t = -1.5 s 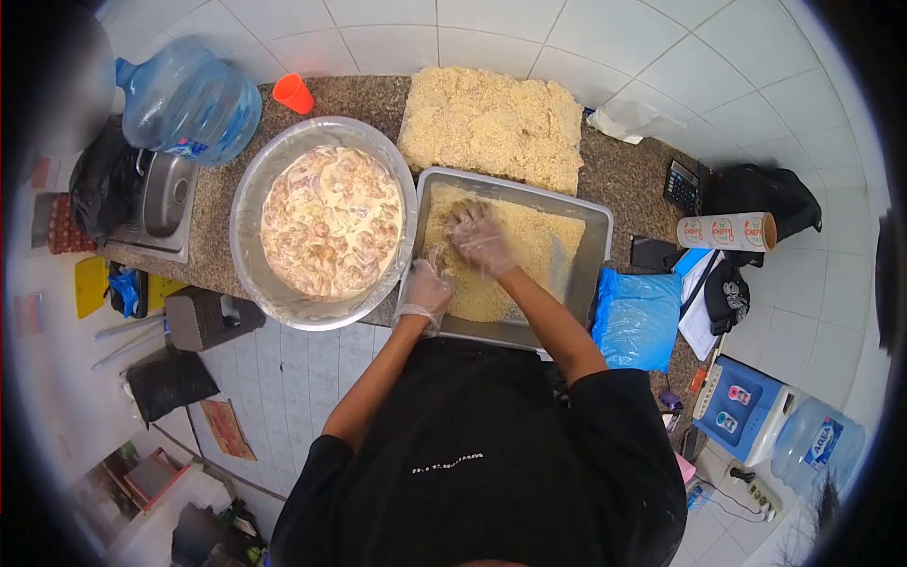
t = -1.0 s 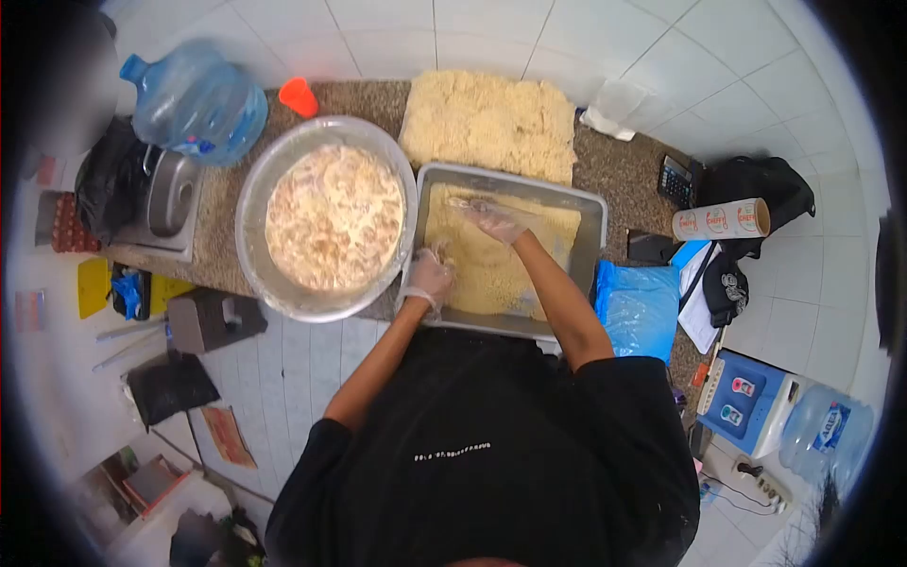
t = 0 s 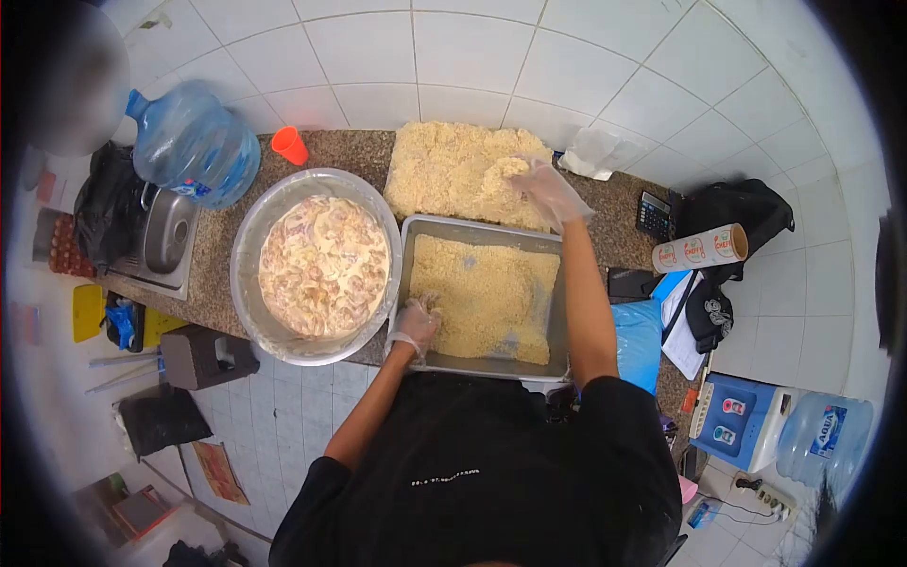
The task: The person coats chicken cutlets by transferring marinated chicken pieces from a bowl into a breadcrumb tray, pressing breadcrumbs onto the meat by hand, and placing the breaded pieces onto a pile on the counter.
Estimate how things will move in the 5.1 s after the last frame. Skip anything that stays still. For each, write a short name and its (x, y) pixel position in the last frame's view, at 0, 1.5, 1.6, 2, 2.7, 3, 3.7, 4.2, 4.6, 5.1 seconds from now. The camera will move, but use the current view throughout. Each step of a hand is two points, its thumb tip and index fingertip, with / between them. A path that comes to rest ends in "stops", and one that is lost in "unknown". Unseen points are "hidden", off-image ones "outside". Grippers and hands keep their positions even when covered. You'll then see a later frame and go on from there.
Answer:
breaded chicken cutlet: hidden hidden hidden (491, 293) (500, 291) (483, 280) (473, 275) (481, 276) (485, 286) (477, 285)
left hand: (438, 312)/(434, 296) (443, 311)/(437, 295) (469, 337)/(463, 321) (458, 300)/(465, 278) (439, 299)/(451, 284) (444, 287)/(444, 272) (438, 302)/(432, 279) (439, 300)/(439, 279) (440, 301)/(438, 285) (472, 323)/(471, 309)
right hand: (508, 178)/(510, 165) (499, 327)/(506, 324) (500, 335)/(510, 338) (488, 289)/(493, 281) (508, 301)/(497, 283) (524, 324)/(524, 318) (463, 279)/(460, 269) (464, 270)/(463, 250) (490, 302)/(491, 277) (483, 304)/(490, 310)

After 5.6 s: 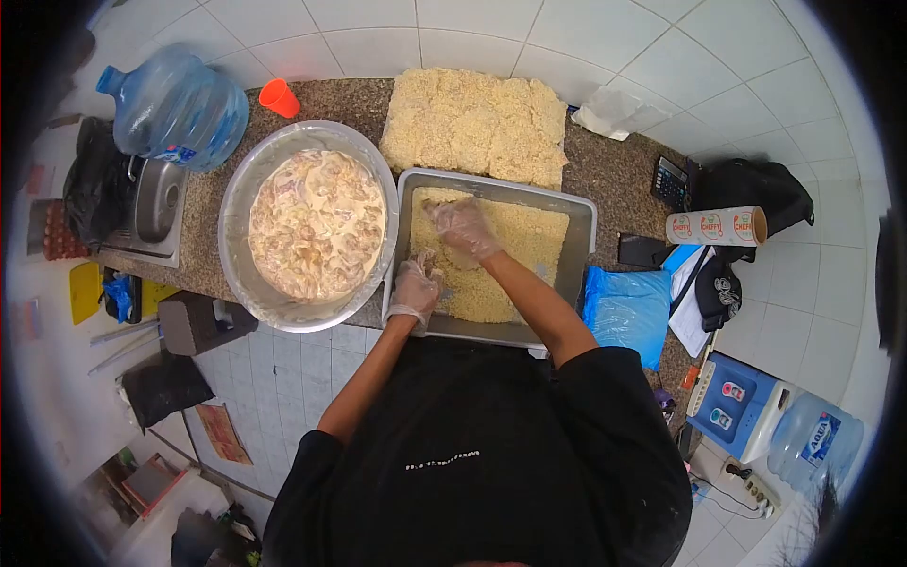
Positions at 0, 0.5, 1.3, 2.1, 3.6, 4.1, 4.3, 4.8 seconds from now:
breaded chicken cutlet: (456, 234) (462, 238) (469, 269) (541, 151) hidden hidden hidden hidden
left hand: (437, 274)/(427, 254) (428, 267)/(424, 251) (435, 265)/(435, 251) (433, 265)/(429, 253) (481, 280)/(468, 256) (305, 284)/(304, 264) (281, 269)/(281, 256) (285, 249)/(281, 246)
right hand: (439, 221)/(434, 211) (447, 242)/(439, 218) (480, 281)/(477, 261) (551, 150)/(544, 133) (508, 270)/(501, 277) (347, 204)/(352, 203) (342, 169)/(344, 170) (323, 182)/(324, 165)

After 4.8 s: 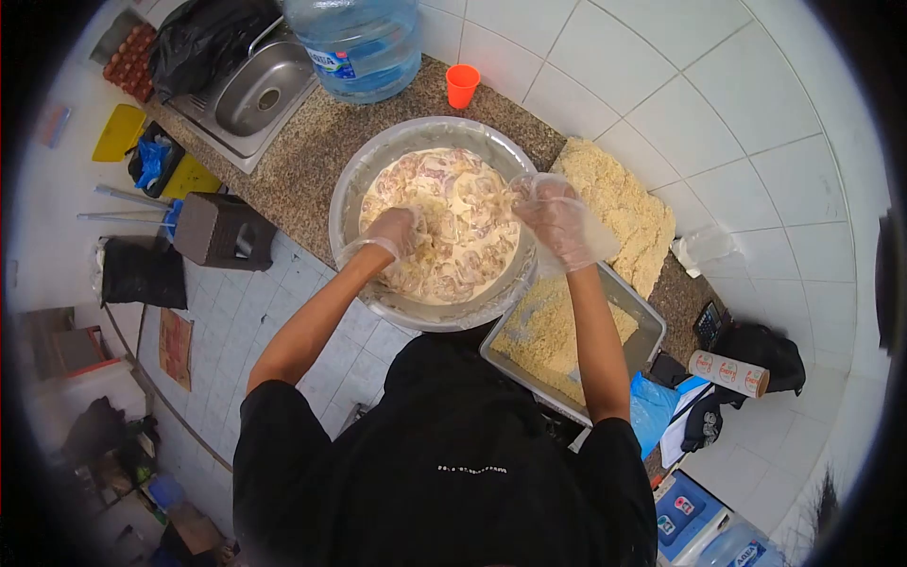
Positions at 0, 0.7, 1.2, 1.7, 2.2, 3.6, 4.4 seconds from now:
left hand: (414, 233)/(409, 227) (412, 226)/(423, 202) (400, 230)/(400, 220) (426, 197)/(419, 183) (440, 191)/(432, 181) (592, 318)/(596, 307) (557, 334)/(552, 321)
right hand: (520, 207)/(523, 191) (505, 238)/(508, 226) (484, 210)/(481, 200) (527, 264)/(527, 249) (606, 344)/(615, 339) (624, 343)/(625, 335) (583, 342)/(590, 332)

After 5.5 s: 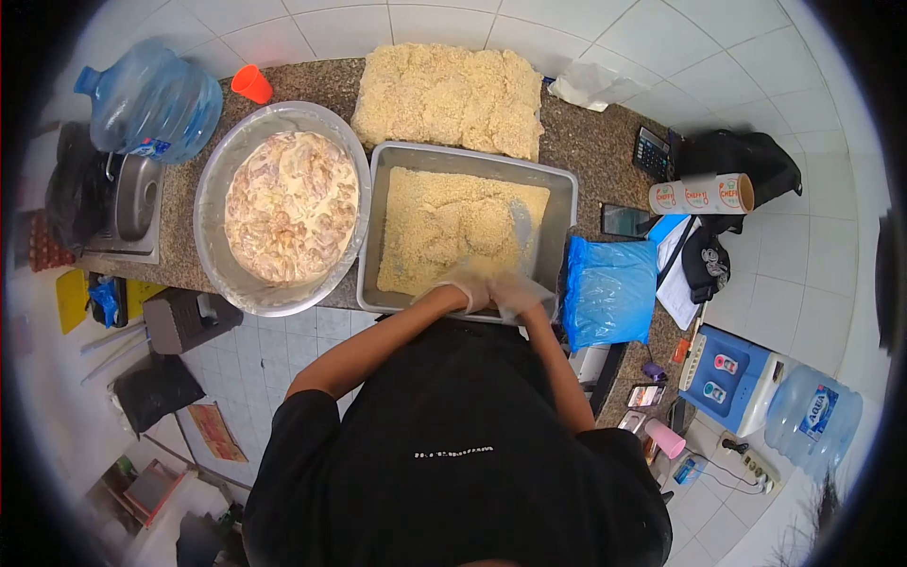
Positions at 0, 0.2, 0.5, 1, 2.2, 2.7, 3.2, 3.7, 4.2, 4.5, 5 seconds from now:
breaded chicken cutlet: (488, 227) (488, 227) (509, 215) (510, 243) (518, 204) (506, 209) (504, 271) (394, 127) (334, 51) (334, 52) hidden
breaded chicken cutlet: (442, 238) (442, 238) hidden hidden hidden hidden (421, 231) (398, 223) (386, 218) (390, 212) (407, 214)
left hand: (496, 297)/(493, 285) (474, 262)/(474, 241) (447, 265)/(446, 240) (454, 264)/(464, 246) (459, 242)/(457, 221) (459, 241)/(453, 215) (413, 241)/(420, 222) (413, 233)/(412, 215) (412, 234)/(410, 212) (411, 233)/(412, 211) (416, 213)/(412, 194)
right hand: (487, 288)/(492, 290) (485, 239)/(491, 230) (476, 212)/(485, 216) (494, 248)/(504, 228) (480, 203)/(490, 211) (475, 213)/(486, 190) (516, 255)/(520, 235) (493, 139)/(483, 113) (385, 59)/(378, 46) (362, 57)/(367, 40) (478, 229)/(481, 222)

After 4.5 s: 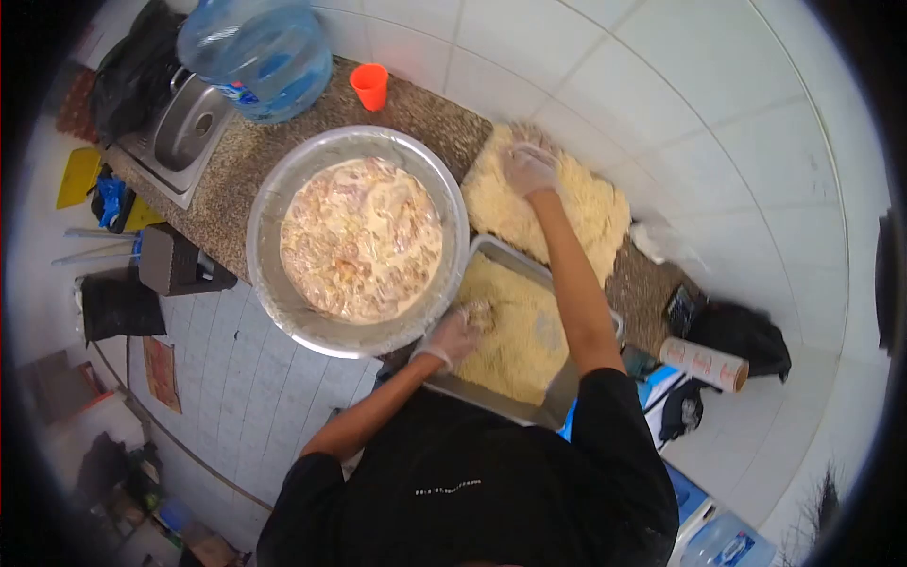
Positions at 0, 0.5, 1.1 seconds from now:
left hand: (477, 327)/(482, 305) (489, 312)/(489, 290) (460, 343)/(459, 319)
right hand: (506, 139)/(517, 122) (527, 339)/(530, 332) (488, 310)/(504, 283)

